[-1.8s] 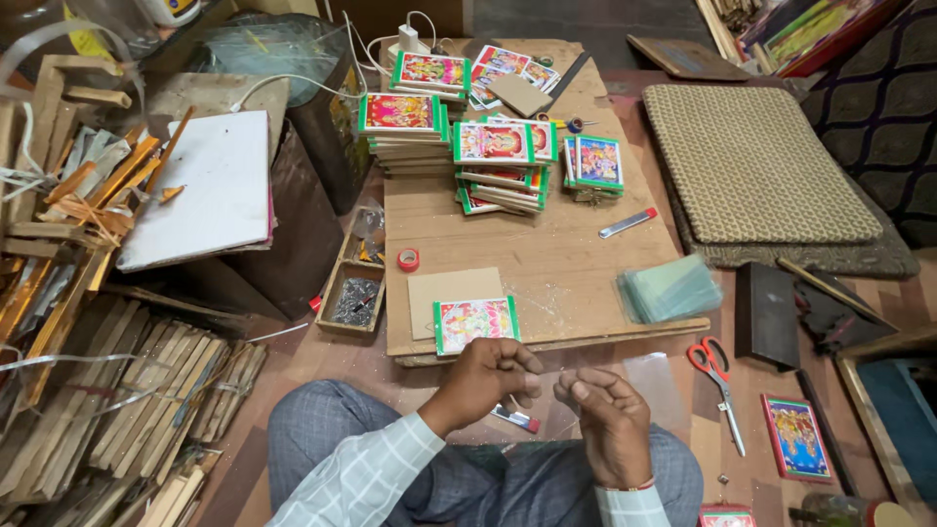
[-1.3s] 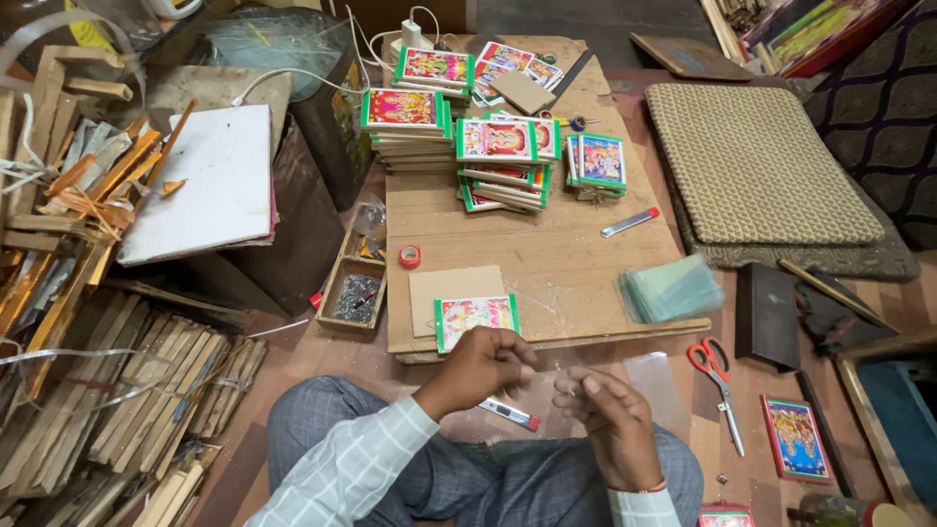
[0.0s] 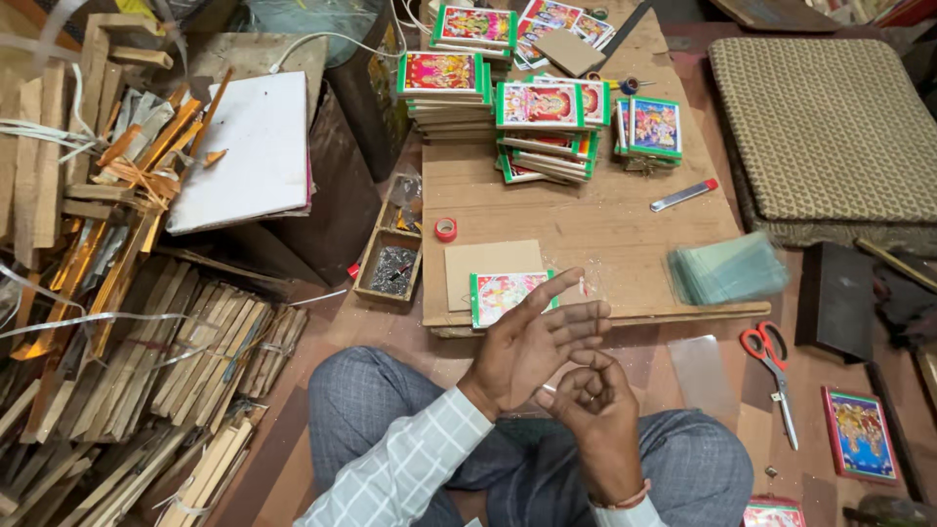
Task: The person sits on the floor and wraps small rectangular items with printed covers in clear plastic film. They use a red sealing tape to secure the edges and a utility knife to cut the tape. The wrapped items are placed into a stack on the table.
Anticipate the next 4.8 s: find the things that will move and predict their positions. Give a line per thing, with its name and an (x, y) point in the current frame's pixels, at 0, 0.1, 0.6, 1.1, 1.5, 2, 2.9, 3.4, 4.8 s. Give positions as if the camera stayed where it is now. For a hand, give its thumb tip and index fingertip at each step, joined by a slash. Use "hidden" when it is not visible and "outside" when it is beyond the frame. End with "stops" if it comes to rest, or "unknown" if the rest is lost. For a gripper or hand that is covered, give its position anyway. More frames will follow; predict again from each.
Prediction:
clear plastic sheet: (553, 340) (552, 341) (531, 336) (519, 323) (520, 319) hidden hidden (517, 363) (513, 405)
left hand: (536, 295)/(580, 273) (537, 301)/(580, 273) (506, 277)/(561, 257) (496, 265)/(545, 245) (488, 271)/(548, 258) (493, 300)/(542, 288) (508, 300)/(555, 293) (487, 284)/(557, 303) (518, 310)/(554, 345)
right hand: (546, 394)/(571, 359) (542, 391)/(569, 361) (584, 386)/(599, 359) (498, 437)/(525, 361) (464, 454)/(520, 335) (500, 314)/(547, 246) (518, 311)/(560, 245) (592, 359)/(601, 324) (567, 366)/(562, 371)

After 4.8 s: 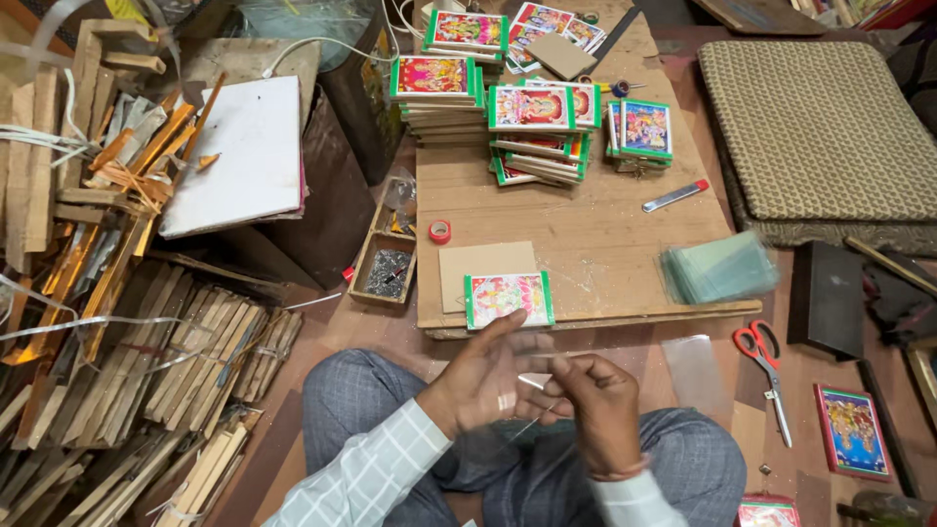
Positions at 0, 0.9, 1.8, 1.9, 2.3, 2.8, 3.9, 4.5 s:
clear plastic sheet: (508, 405) (504, 407) hidden hidden hidden hidden (508, 291) hidden
left hand: (512, 311)/(548, 345) (507, 312)/(552, 346) (528, 325)/(558, 316) (515, 305)/(545, 303) (548, 321)/(571, 320) (534, 311)/(562, 296) (470, 256)/(516, 245) (520, 346)/(550, 321)
right hand: (561, 366)/(557, 371) (605, 340)/(592, 347) (560, 285)/(586, 247) (533, 319)/(559, 280) (582, 287)/(602, 244) (553, 294)/(588, 232) (560, 367)/(549, 354) (533, 313)/(555, 259)

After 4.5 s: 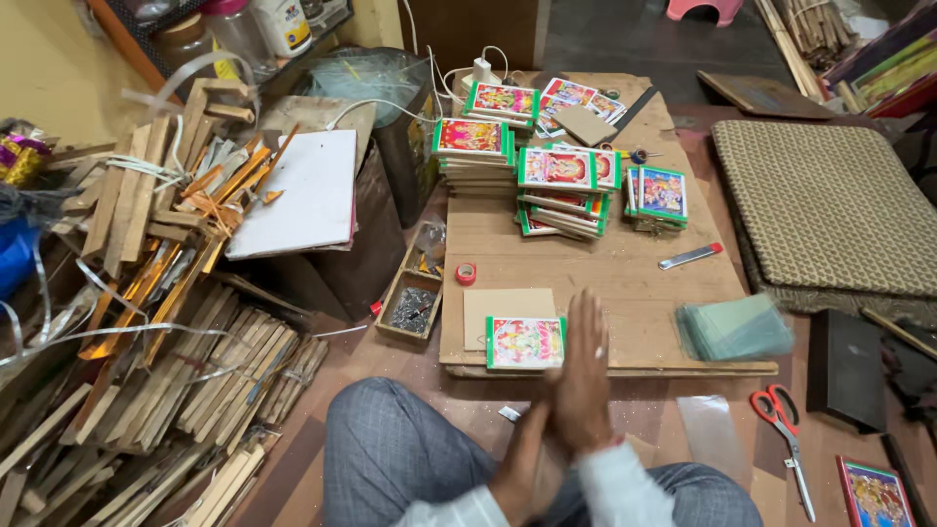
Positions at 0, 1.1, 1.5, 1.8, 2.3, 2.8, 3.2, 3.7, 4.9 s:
red tape roll: (466, 272) (466, 272) (466, 272) (466, 272) (466, 272) (466, 272) (466, 272) (466, 272) (517, 332)
clear plastic sheet: hidden (498, 360) (536, 342) (534, 347) (533, 348) (532, 347) stops
left hand: (536, 389)/(566, 368) (457, 325)/(505, 318) (502, 379)/(493, 340) (504, 384)/(498, 357) (498, 380)/(502, 367) (500, 381)/(502, 373) (503, 378)/(504, 367) (504, 374)/(503, 369) (506, 349)/(503, 338)
right hand: (552, 356)/(575, 306) (539, 442)/(543, 421) (578, 372)/(582, 361) (575, 374)/(589, 360) (573, 383)/(575, 368) (569, 383)/(575, 371) (572, 375)/(575, 364) (574, 371)/(574, 360) (576, 401)/(571, 384)

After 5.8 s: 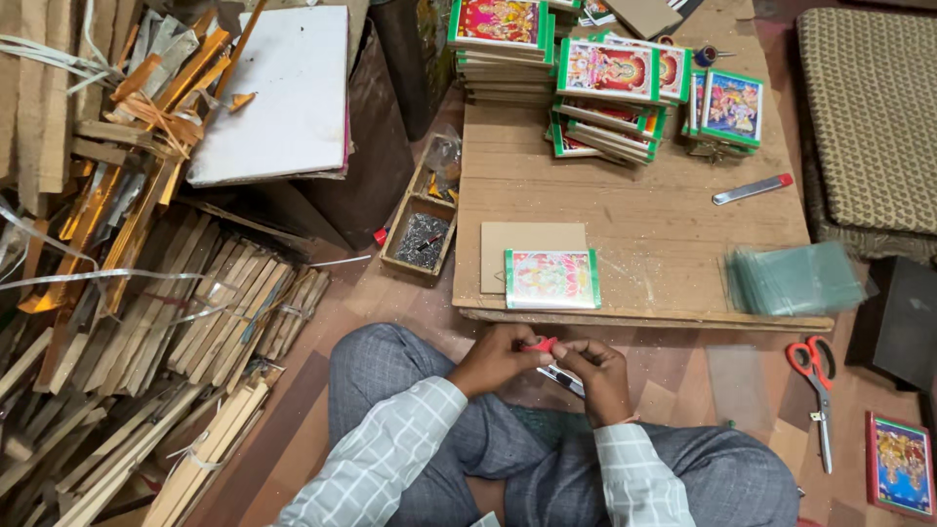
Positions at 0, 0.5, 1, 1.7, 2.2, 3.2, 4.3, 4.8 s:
red tape roll: (542, 347) (490, 322) (485, 326) (488, 326) (491, 325) (494, 321) hidden hidden
left hand: (547, 361)/(531, 354) (509, 327)/(488, 325) (508, 322)/(496, 318) (508, 321)/(504, 320) (510, 319)/(506, 319) (511, 317)/(504, 321) (514, 311)/(509, 312) (506, 302)/(505, 305)
right hand: (563, 349)/(560, 349) (591, 326)/(597, 330) (600, 326)/(606, 336) (600, 326)/(605, 334) (603, 325)/(607, 334) (603, 322)/(616, 325) (595, 337)/(593, 307) (578, 304)/(591, 300)

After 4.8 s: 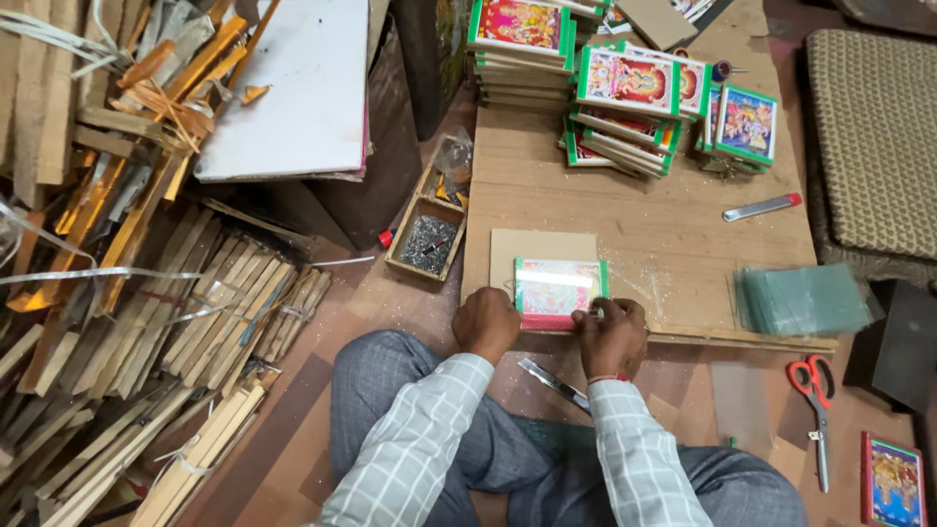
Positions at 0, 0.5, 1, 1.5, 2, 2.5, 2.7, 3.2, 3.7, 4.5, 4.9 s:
red tape roll: hidden hidden (507, 344) (507, 344) (507, 344) (548, 339) (564, 337) (607, 316) (621, 320) stops
green-edged deity picture: (561, 290) (559, 292) (561, 292) (564, 290) (565, 290) (575, 282) (562, 267) (558, 295) (569, 298) stops
left hand: (509, 308)/(507, 312) (514, 313)/(492, 274) (523, 306)/(535, 266) (524, 324)/(538, 283) (538, 326)/(541, 284) (553, 317)/(546, 267) (574, 286)/(547, 264) (545, 275)/(505, 246) (535, 269)/(530, 265) (540, 265)/(535, 264) (541, 264)/(537, 268)
right hand: (580, 313)/(593, 309) (573, 316)/(590, 302) (572, 316)/(588, 302) (570, 320)/(587, 304) (576, 324)/(590, 304) (587, 312)/(620, 281) (557, 333)/(595, 297) (588, 314)/(590, 298) (605, 322)/(615, 297) (604, 296)/(605, 294) (612, 295)/(612, 295)

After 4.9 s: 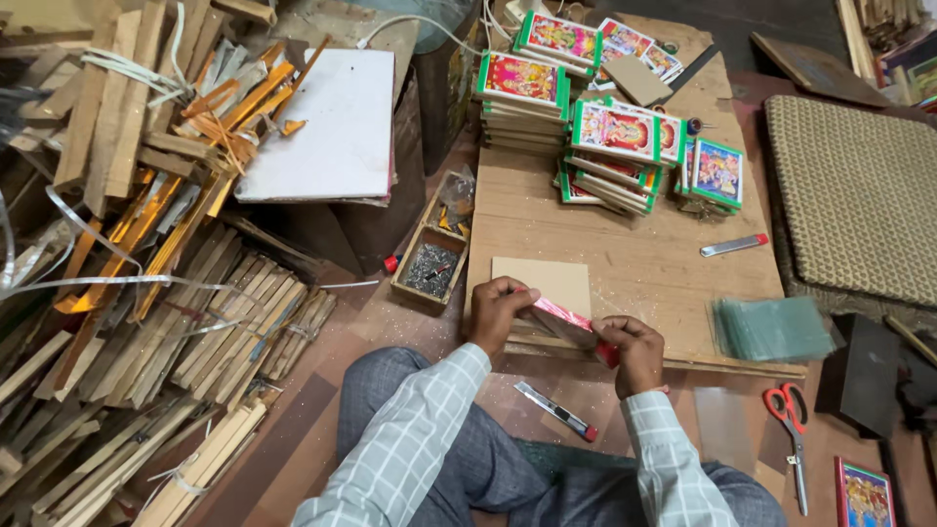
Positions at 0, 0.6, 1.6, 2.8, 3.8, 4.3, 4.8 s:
red tape roll: (606, 353) (607, 354) hidden (559, 393) (550, 389) (542, 389) (500, 374)
green-edged deity picture: (562, 324) (566, 323) (557, 321) (547, 328) (540, 322) stops
left hand: (535, 293)/(531, 297) (540, 288)/(532, 296) (539, 307)/(551, 296) (523, 340)/(511, 319) (534, 394)/(538, 372) (546, 413)/(545, 397) (508, 369)/(490, 371)
right hand: (601, 324)/(601, 325) (605, 319)/(607, 317) (565, 314)/(560, 301) (576, 354)/(559, 352) (580, 348)/(557, 354) (558, 355)/(548, 353) (557, 352)/(551, 355)

